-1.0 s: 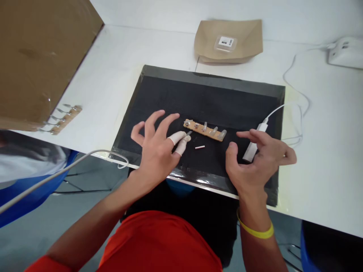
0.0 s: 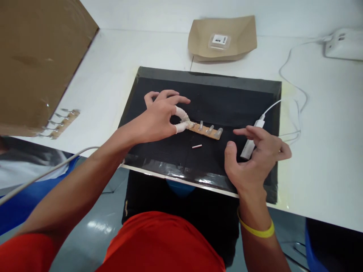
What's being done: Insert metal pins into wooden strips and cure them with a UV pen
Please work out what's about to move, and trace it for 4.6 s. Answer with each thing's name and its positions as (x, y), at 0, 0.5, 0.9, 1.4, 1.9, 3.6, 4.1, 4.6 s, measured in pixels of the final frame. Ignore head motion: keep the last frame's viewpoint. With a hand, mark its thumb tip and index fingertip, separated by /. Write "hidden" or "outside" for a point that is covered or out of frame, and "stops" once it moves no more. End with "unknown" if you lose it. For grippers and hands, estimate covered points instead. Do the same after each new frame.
left hand: (185, 124)/(185, 126) (187, 121)/(191, 119) (188, 118)/(193, 120) (188, 119)/(193, 119) (187, 123)/(192, 123) (189, 123)/(180, 131) (194, 121)/(194, 126) (194, 118)/(190, 120)

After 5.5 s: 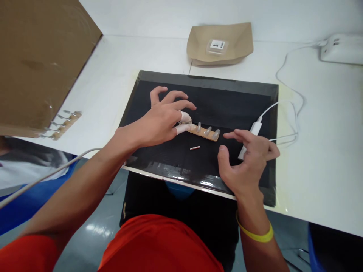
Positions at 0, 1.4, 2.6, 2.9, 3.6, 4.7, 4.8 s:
left hand: (187, 122)/(186, 127) (187, 127)/(189, 124) (187, 119)/(191, 112) (200, 111)/(186, 110) (199, 115)/(195, 110) (192, 116)/(189, 115) (192, 116)/(188, 115)
right hand: (224, 146)/(233, 133) (223, 146)/(231, 133) (223, 146)/(231, 134) (223, 146)/(230, 134) (223, 146)/(231, 133) (231, 146)/(238, 136) (235, 145)/(242, 135)

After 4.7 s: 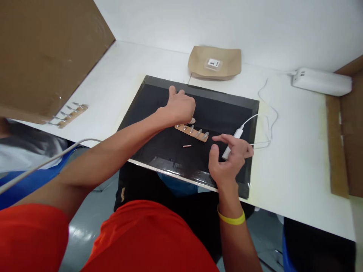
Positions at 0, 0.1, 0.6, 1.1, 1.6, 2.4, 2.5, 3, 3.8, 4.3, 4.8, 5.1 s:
small clear plastic cap: hidden hidden hidden (160, 131) (160, 130) (170, 129) (176, 129) (185, 126) stops
left hand: (187, 119)/(185, 118) (188, 120)/(184, 118) (173, 110)/(171, 114) (161, 141)/(152, 139) (163, 129)/(160, 131) (172, 132)/(170, 129) (177, 132)/(176, 128) (181, 130)/(184, 126) (180, 125)/(184, 123) (180, 124)/(185, 124) (183, 129)/(183, 123) (184, 127)/(184, 124)

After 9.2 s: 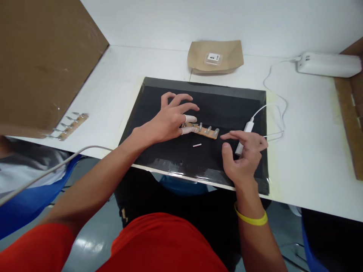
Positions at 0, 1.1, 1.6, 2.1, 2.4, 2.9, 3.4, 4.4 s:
left hand: (192, 125)/(191, 123) (191, 123)/(191, 125) (191, 125)/(192, 123) (192, 122)/(190, 125) (193, 122)/(190, 123) (193, 124)/(192, 124) (192, 124)/(192, 125) (192, 132)/(196, 118)

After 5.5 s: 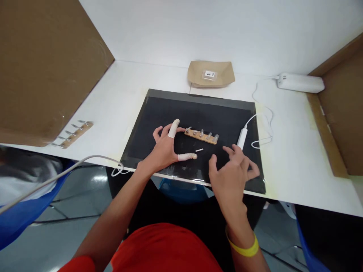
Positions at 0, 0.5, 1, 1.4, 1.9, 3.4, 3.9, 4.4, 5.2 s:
wooden strip with metal pins: (201, 137) (201, 137) (200, 136) (204, 134) (205, 133) (198, 144) (198, 144) (198, 143) (197, 137)
small clear plastic cap: (189, 128) (189, 128) (189, 128) (192, 124) (195, 121) (186, 133) (186, 133) (186, 133) (187, 126)
left hand: (193, 157)/(181, 116) (195, 157)/(183, 117) (195, 161)/(183, 118) (196, 163)/(180, 116) (197, 164)/(180, 117) (189, 152)/(167, 116) (188, 151)/(166, 116) stops
right hand: (214, 156)/(227, 144) (216, 144)/(231, 127) (216, 144)/(229, 120) (218, 142)/(228, 122) (218, 143)/(229, 128) (212, 155)/(222, 144) (212, 154)/(221, 145) (211, 153)/(220, 143) (211, 147)/(220, 137)

